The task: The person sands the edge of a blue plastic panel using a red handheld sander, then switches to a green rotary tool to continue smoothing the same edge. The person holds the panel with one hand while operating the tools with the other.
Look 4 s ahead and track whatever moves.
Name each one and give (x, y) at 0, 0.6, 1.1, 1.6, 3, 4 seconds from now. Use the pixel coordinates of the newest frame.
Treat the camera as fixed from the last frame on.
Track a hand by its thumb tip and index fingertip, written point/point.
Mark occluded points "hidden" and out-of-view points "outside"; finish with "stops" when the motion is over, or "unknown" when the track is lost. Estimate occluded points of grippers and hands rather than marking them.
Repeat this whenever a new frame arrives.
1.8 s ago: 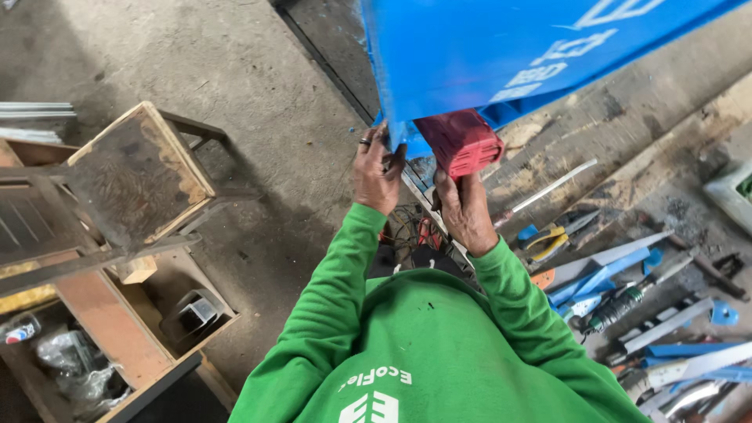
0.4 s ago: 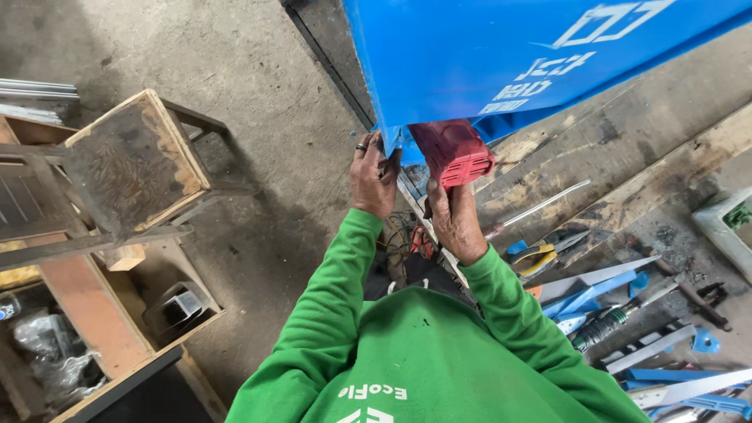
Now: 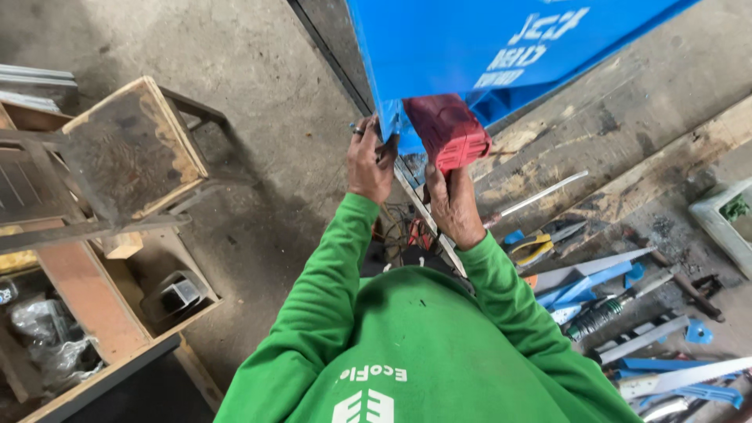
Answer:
red handheld power tool: (449, 135) (452, 134) (467, 139) (466, 142) (463, 143) (460, 129)
left hand: (393, 142)/(387, 117) (394, 145)/(385, 114) (403, 149)/(397, 114) (406, 141)/(400, 106) (405, 138)/(403, 119) (405, 134)/(403, 108)
right hand: (431, 168)/(432, 161) (431, 170)/(435, 160) (441, 169)/(443, 158) (443, 179)/(447, 170) (443, 184)/(446, 172) (443, 170)/(448, 151)

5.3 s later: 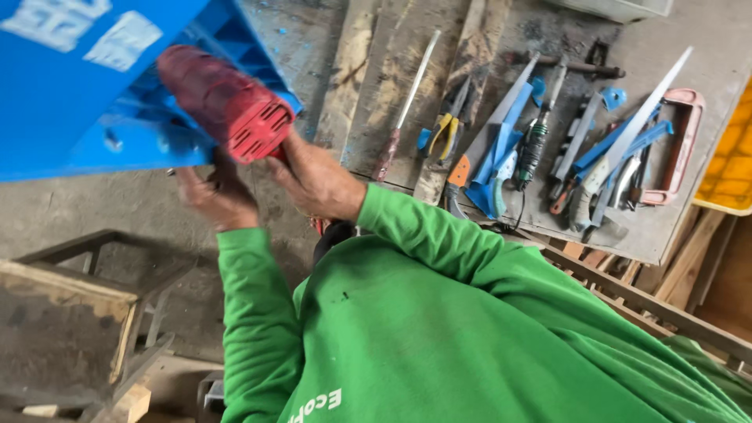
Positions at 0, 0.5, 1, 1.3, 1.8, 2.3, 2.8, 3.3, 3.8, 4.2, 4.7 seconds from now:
red handheld power tool: (229, 106) (231, 124) (277, 114) (277, 121) (261, 122) (259, 123) (251, 129) (244, 131) (262, 132) (279, 130) (273, 132)
left hand: (221, 144)/(188, 133) (185, 175)/(174, 148) (241, 144)/(219, 132) (240, 147)/(210, 130) (239, 153)/(214, 140) (238, 153)/(214, 139) (235, 155)/(214, 141) (229, 159)/(209, 147) (229, 166)/(197, 154) (220, 162)/(181, 147) (221, 163)/(186, 146)
right hand: (272, 165)/(271, 122) (270, 177)/(265, 151) (297, 161)/(291, 144) (304, 165)/(293, 137) (283, 167)/(279, 132) (281, 169)/(276, 120) (277, 173)/(272, 121) (274, 173)/(270, 118) (295, 179)/(288, 161) (308, 181)/(302, 167) (303, 186)/(298, 171)

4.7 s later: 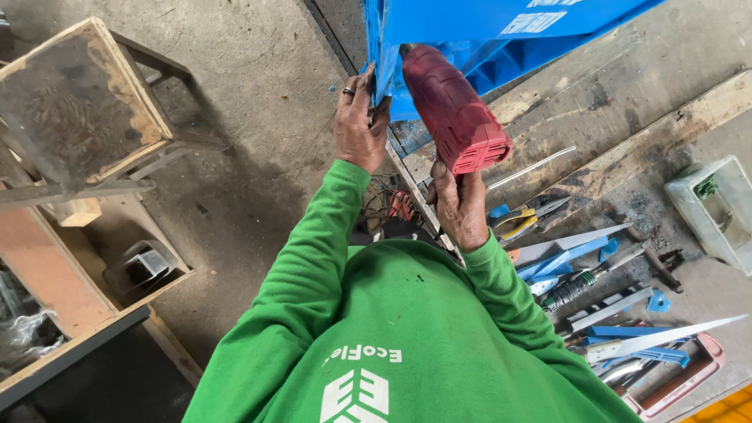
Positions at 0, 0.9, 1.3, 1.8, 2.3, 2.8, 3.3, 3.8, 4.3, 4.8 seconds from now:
left hand: (383, 100)/(376, 67) (388, 102)/(378, 71) (406, 107)/(399, 79) (416, 110)/(410, 86) (410, 112)/(403, 86) (399, 99)/(383, 71) (389, 97)/(382, 71) stops
right hand: (440, 169)/(441, 154) (436, 164)/(435, 154) (449, 168)/(461, 139) (447, 168)/(463, 139) (442, 170)/(462, 138) (436, 169)/(444, 155) (437, 163)/(441, 149) stops

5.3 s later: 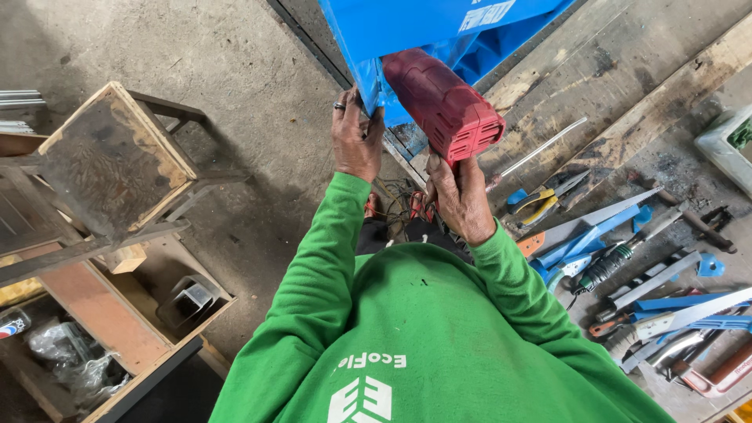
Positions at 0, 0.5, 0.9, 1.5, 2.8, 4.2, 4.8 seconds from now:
left hand: (379, 107)/(368, 84) (379, 110)/(371, 89) (380, 111)/(372, 89) (381, 114)/(371, 87) (393, 111)/(358, 81) (398, 120)/(435, 113) (393, 123)/(428, 114)
right hand: (436, 161)/(435, 146) (426, 147)/(427, 135) (423, 140)/(423, 131) (421, 137)/(420, 126) (428, 136)/(432, 122) (434, 163)/(437, 137) (431, 166)/(435, 136)

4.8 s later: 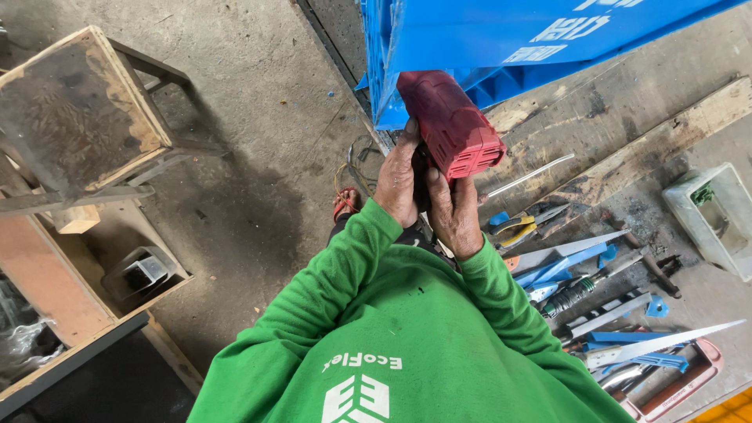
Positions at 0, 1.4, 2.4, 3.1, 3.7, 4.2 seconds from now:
left hand: (408, 127)/(440, 125) (386, 120)/(384, 111) (384, 121)/(381, 109) (379, 119)/(379, 107) (382, 115)/(377, 103) (392, 116)/(385, 105)
right hand: (435, 175)/(441, 146) (425, 159)/(429, 148) (426, 160)/(427, 149) (424, 169)/(422, 161) (429, 168)/(430, 157) (432, 167)/(435, 157)

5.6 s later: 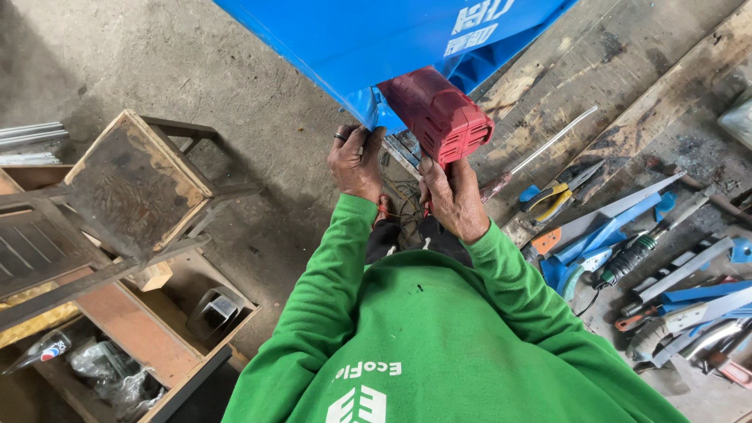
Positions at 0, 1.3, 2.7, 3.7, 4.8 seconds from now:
red handheld power tool: (438, 115) (439, 119) (439, 112) (437, 115) (419, 100)
left hand: (382, 130)/(376, 126) (386, 128)/(354, 92) (388, 119)/(358, 90) (384, 123)/(357, 94) (371, 135)/(349, 109)
right hand: (426, 166)/(425, 155) (422, 157)/(422, 142) (420, 150)/(422, 139) (416, 151)/(417, 140) (408, 123)/(406, 111)

